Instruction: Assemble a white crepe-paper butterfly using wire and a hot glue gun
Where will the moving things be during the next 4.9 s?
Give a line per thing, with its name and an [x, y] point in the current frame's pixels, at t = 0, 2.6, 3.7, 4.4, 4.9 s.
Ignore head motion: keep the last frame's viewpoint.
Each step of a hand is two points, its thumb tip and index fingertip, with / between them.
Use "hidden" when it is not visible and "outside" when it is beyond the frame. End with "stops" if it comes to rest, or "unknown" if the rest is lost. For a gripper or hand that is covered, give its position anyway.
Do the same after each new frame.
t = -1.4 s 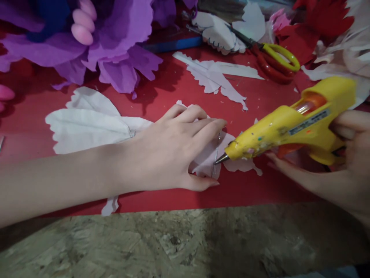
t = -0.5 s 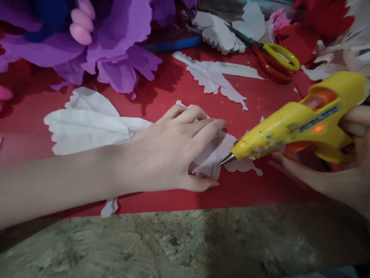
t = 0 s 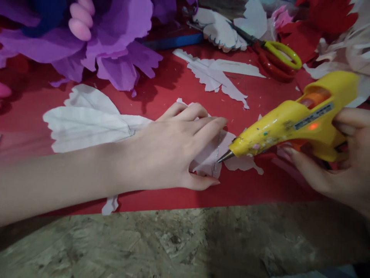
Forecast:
yellow hot glue gun: [301, 120] hidden [313, 105] [331, 81] [312, 89]
white crepe-paper butterfly wings: [215, 153] [215, 154] [217, 155] [219, 149] [235, 147]
left hand: [215, 173]/[222, 129] [217, 179]/[222, 127] [216, 179]/[222, 129] [214, 180]/[225, 123] [242, 113]/[217, 87]

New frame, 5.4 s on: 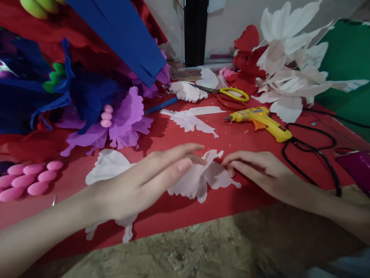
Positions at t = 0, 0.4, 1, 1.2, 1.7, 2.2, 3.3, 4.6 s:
left hand: [189, 162]/[202, 148] [201, 221]/[205, 169] [197, 226]/[211, 177] [199, 223]/[212, 171] [193, 234]/[212, 194] [196, 230]/[210, 189] [193, 209]/[203, 183] [220, 226]/[206, 167]
right hand: [230, 164]/[222, 171] [230, 162]/[222, 170] [230, 162]/[222, 169] [231, 163]/[222, 169] [230, 163]/[223, 169] [225, 187]/[212, 178] [220, 190]/[205, 166] [226, 191]/[210, 182]

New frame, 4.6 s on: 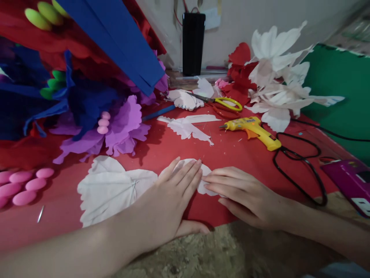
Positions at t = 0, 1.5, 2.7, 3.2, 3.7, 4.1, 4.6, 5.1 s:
white crepe-paper butterfly wings: [201, 178] [199, 177] [192, 188] [192, 188] [192, 189] [192, 189] [192, 188] [190, 184]
thin metal wire: hidden hidden hidden hidden hidden [212, 120] [211, 120] [206, 144]
left hand: [215, 236]/[202, 174] [207, 209]/[191, 180] [194, 174]/[189, 150] [192, 167]/[185, 150] [192, 167]/[183, 156] [190, 164]/[183, 153] [190, 163]/[185, 146] [175, 156]/[185, 154]
right hand: [222, 199]/[205, 190] [198, 123]/[198, 127] [183, 116]/[180, 119] [192, 124]/[197, 123] [192, 124]/[197, 119] [199, 120]/[199, 123] [196, 118]/[196, 122] [206, 144]/[204, 151]

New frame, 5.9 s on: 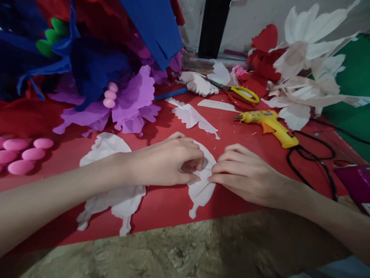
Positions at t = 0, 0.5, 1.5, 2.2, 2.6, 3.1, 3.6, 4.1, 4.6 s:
white crepe-paper butterfly wings: [202, 179] [204, 178] [204, 177] [206, 173] [207, 172] [208, 172] [205, 176] stops
thin metal wire: [203, 188] [206, 186] [207, 188] [217, 190] [218, 190] [218, 186] [207, 181] [222, 182] [226, 202]
left hand: [195, 176]/[196, 175] [198, 176]/[196, 175] [193, 184]/[196, 194] [195, 189]/[196, 195] [201, 191]/[198, 194] [208, 193]/[198, 194] [203, 168]/[204, 176] [199, 173]/[207, 177] [198, 158]/[208, 161]
right hand: [217, 177]/[209, 183] [231, 163]/[226, 166] [217, 178]/[214, 182] [226, 181]/[225, 188] [227, 179]/[227, 186] [228, 175]/[227, 182] [228, 176]/[215, 175] [236, 174]/[225, 176] [235, 197]/[219, 199]

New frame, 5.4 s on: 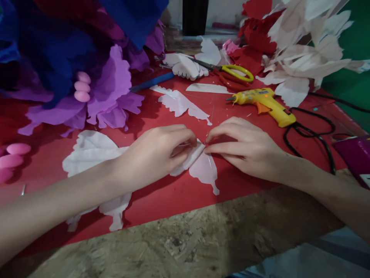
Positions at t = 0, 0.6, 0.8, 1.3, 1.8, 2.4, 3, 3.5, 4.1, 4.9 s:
white crepe-paper butterfly wings: [199, 162] [199, 162] [199, 162] [200, 163] [200, 162] [200, 164] [200, 163] [200, 165] [204, 168] [205, 169]
thin metal wire: [210, 164] [210, 161] [210, 160] [211, 156] [205, 159] [207, 161] stops
left hand: [189, 147]/[193, 150] [190, 147]/[195, 148] [190, 148]/[196, 147] [189, 149]/[196, 149] [190, 148]/[196, 148] [189, 148]/[197, 149] [188, 147]/[195, 149] [189, 146]/[197, 147] [196, 162]/[199, 181] [193, 167]/[204, 181]
right hand: [218, 147]/[205, 152] [209, 180]/[200, 142] [208, 182]/[199, 142] [210, 179]/[205, 138] [200, 176]/[206, 140] [208, 179]/[210, 136] [223, 178]/[208, 168] [227, 180]/[208, 174] [226, 181]/[209, 173] [230, 184]/[215, 180]

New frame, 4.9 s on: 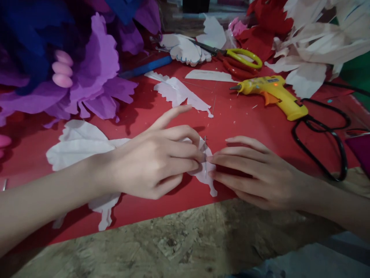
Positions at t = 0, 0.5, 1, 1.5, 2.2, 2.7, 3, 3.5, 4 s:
thin metal wire: [206, 158] [205, 158] [205, 159] [205, 165] [205, 164] [204, 162] [205, 162] [205, 167] [205, 166]
left hand: [190, 165]/[202, 179] [193, 166]/[199, 179] [190, 166]/[199, 178] [197, 150]/[205, 148] [195, 152]/[213, 144] [194, 152]/[212, 146] [195, 153]/[213, 145] [202, 159]/[210, 149] [207, 180]/[209, 143]
right hand: [230, 183]/[214, 178] [229, 184]/[210, 180] [230, 186]/[209, 175] [230, 188]/[210, 178] [231, 188]/[211, 179] [229, 184]/[207, 184] [227, 188]/[206, 184] [230, 190]/[208, 183] [234, 184]/[212, 178]

